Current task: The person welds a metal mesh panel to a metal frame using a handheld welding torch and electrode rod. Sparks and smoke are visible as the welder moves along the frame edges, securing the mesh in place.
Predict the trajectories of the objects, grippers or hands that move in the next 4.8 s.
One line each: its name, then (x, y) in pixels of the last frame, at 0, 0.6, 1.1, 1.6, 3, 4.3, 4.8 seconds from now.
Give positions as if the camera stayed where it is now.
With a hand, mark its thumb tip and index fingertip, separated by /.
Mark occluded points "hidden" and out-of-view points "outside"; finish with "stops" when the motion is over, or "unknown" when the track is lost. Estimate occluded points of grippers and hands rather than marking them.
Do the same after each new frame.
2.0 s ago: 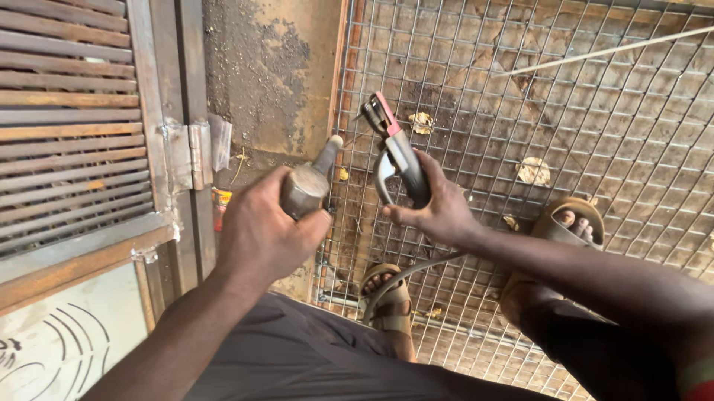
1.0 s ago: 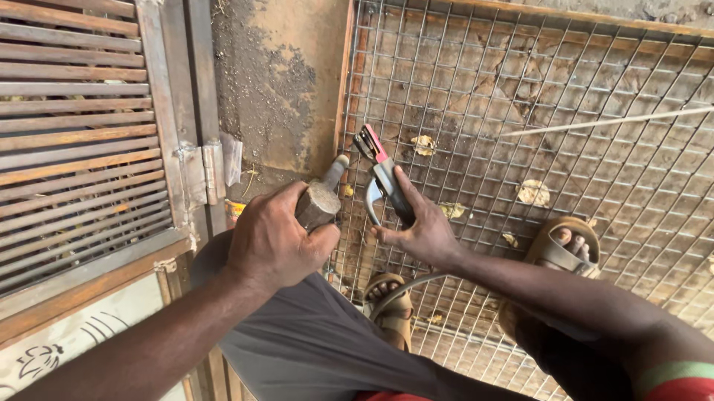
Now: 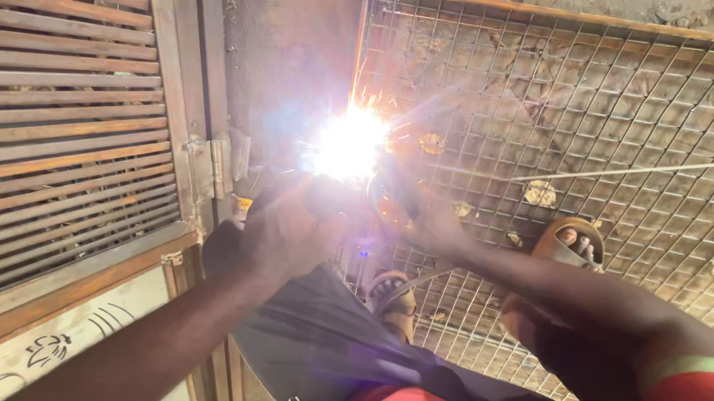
steel hammer: (328, 193) (330, 185) (330, 191) (333, 193) (366, 83) hidden hidden
red and black electrode holder: (395, 184) (385, 173) (389, 185) (440, 123) (440, 103) (415, 120) (408, 112)
left hand: (333, 211)/(334, 191) (327, 209)/(312, 206) (334, 210)/(327, 197) (330, 210)/(317, 209) (362, 105)/(354, 95) (358, 108)/(351, 97) (358, 109)/(356, 105)
right hand: (380, 229)/(395, 158) (382, 236)/(401, 160) (385, 237)/(396, 166) (415, 183)/(454, 127) (412, 164)/(461, 100) (387, 165)/(400, 115) (386, 163)/(411, 87)

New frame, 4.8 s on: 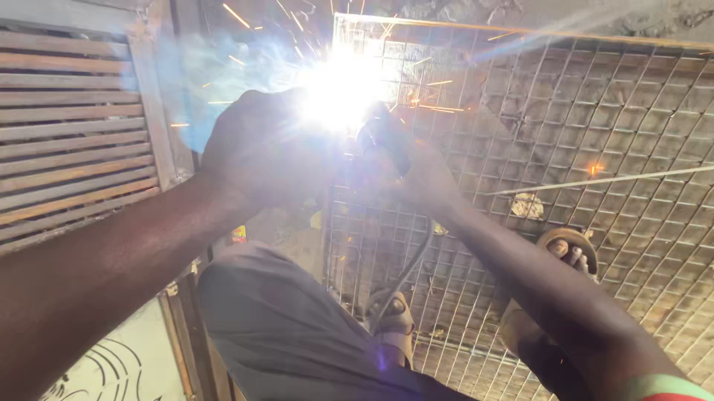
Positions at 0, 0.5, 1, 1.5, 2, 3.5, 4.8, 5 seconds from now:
steel hammer: hidden (322, 124) (329, 124) (321, 122) (323, 123) (326, 30) (328, 33) (311, 3)
red and black electrode holder: (386, 136) (380, 128) (380, 123) (389, 114) (382, 121) (450, 116) (450, 117) (447, 112)
short electrode stub: hidden hidden hidden hidden (351, 84) (435, 44) (435, 50) (430, 50)
left hand: (327, 142)/(326, 138) (332, 141)/(332, 128) (337, 142)/(336, 131) (325, 146)/(312, 134) (323, 145)/(311, 135) (322, 38)/(308, 43) (319, 50)/(302, 50) (303, 21)/(290, 31)
right hand: (367, 187)/(388, 112) (365, 187)/(388, 106) (369, 187)/(395, 108) (376, 184)/(413, 109) (370, 189)/(401, 111) (437, 154)/(462, 101) (443, 164)/(457, 108) (436, 164)/(458, 109)

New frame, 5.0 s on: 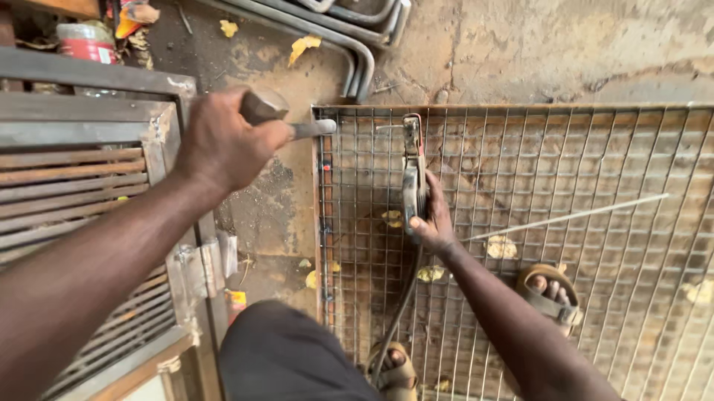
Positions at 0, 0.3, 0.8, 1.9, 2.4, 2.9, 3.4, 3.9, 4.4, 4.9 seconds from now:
steel hammer: (281, 118) (310, 170) (333, 364) (345, 340) (346, 337) (297, 290) (303, 146) (288, 118) (298, 123) (290, 126)
red and black electrode holder: (413, 174) (417, 173) (366, 153) hidden (373, 169) (402, 145) (402, 148) (393, 147) (359, 141) (355, 142)
short electrode stub: (389, 127) hidden hidden hidden hidden (378, 113) (374, 108) (363, 113) hidden hidden
left hand: (277, 131)/(267, 139) (319, 188)/(307, 178) (341, 389)/(332, 362) (353, 361)/(344, 346) (355, 358)/(342, 344) (312, 310)/(305, 293) (297, 134)/(284, 147) (293, 124)/(285, 124) (305, 141)/(297, 132) (297, 142)/(289, 139)
right hand: (410, 220)/(423, 169) (411, 210)/(431, 157) (353, 199)/(382, 133) (344, 181)/(368, 129) (345, 187)/(362, 136) (391, 195)/(419, 131) (401, 203)/(420, 137) (378, 200)/(410, 140) (351, 198)/(376, 133) (350, 197)/(369, 133)

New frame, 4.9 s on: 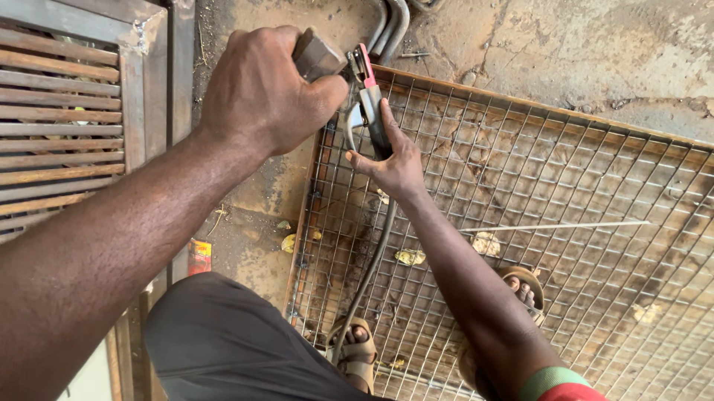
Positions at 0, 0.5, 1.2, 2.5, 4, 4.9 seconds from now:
steel hammer: (319, 58) (320, 54) (326, 57) (376, 216) (356, 332) (356, 332)
red and black electrode holder: (369, 102) (365, 103) (379, 108) (645, 296) (565, 217) (516, 232)
long welding electrode rod: (552, 226) (552, 226) (552, 226) (552, 226) (303, 207) (350, 228)
short electrode stub: hidden hidden hidden (664, 229) hidden (355, 82)
left hand: (324, 79)/(312, 74) (327, 77)/(303, 78) (328, 84)/(318, 75) (388, 275)/(384, 269) (404, 219)/(402, 210) (439, 219)/(438, 206)
right hand: (350, 161)/(386, 97) (344, 164)/(381, 100) (352, 159)/(394, 100) (630, 329)/(609, 291) (561, 244)/(544, 215) (505, 272)/(514, 232)

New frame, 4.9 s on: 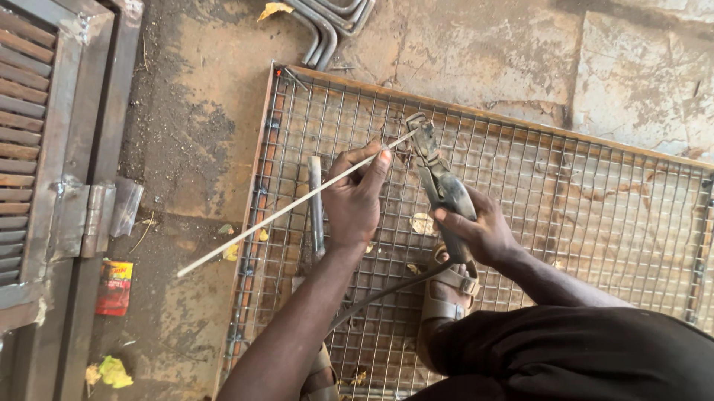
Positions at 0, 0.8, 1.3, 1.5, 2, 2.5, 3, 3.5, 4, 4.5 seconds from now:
steel hammer: (317, 228) (316, 234) (303, 255) (273, 280) (253, 283) (260, 265) (266, 264) stops
red and black electrode holder: (443, 187) (470, 187) (489, 130) (426, 171) (427, 155) (404, 171) (382, 184) (383, 185) (379, 182) (387, 174)
long welding electrode rod: (301, 200) (401, 70) (364, 92) (347, 101) (359, 95) (339, 107) (316, 121) (321, 124) (321, 124) (327, 121)
left hand: (383, 159)/(380, 151) (334, 301)/(326, 261) (313, 333)/(313, 296) (314, 356)/(296, 300) (265, 329)/(246, 287) (271, 292)/(256, 271) (270, 290)/(257, 276) (271, 286)/(254, 269) (270, 288)/(255, 268) (273, 288)/(257, 264)
right hand: (442, 216)/(442, 195) (522, 175)/(456, 180) (457, 193)/(505, 125) (411, 236)/(441, 161) (406, 212)/(447, 145) (390, 222)/(411, 180) (378, 238)/(397, 184) (379, 239)/(394, 182) (379, 236)/(392, 178) (379, 234)/(400, 171)

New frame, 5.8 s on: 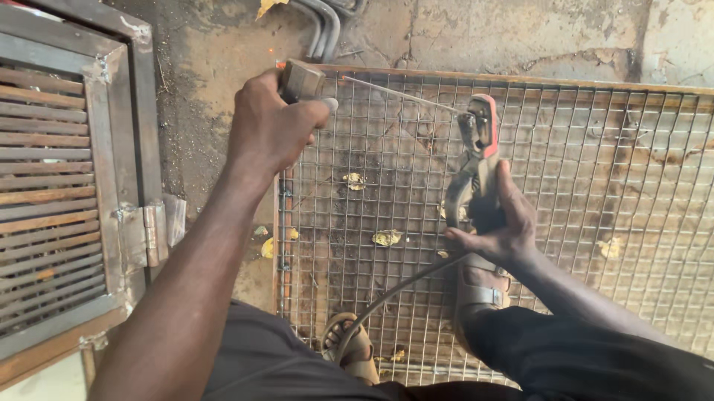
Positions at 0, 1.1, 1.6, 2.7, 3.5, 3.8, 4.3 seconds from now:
steel hammer: (308, 88) (312, 83) (307, 75) (331, 79) (380, 34) (405, 33) (312, 76)
red and black electrode holder: (480, 165) (471, 154) (476, 150) (470, 143) (506, 155) (627, 213) (603, 213)
long welding electrode rod: (403, 95) (402, 89) (408, 89) (406, 85) (459, 72) (533, 87) (535, 117)
left hand: (326, 105)/(313, 101) (330, 97)/(315, 95) (318, 93)/(310, 88) (338, 101)/(323, 91) (375, 59)/(371, 51) (389, 41)/(383, 48) (321, 84)/(314, 95)
right hand: (449, 233)/(507, 161) (441, 221)/(495, 146) (444, 220)/(500, 146) (444, 214)/(492, 140) (456, 218)/(505, 154) (547, 255)/(625, 199) (553, 258)/(610, 205)

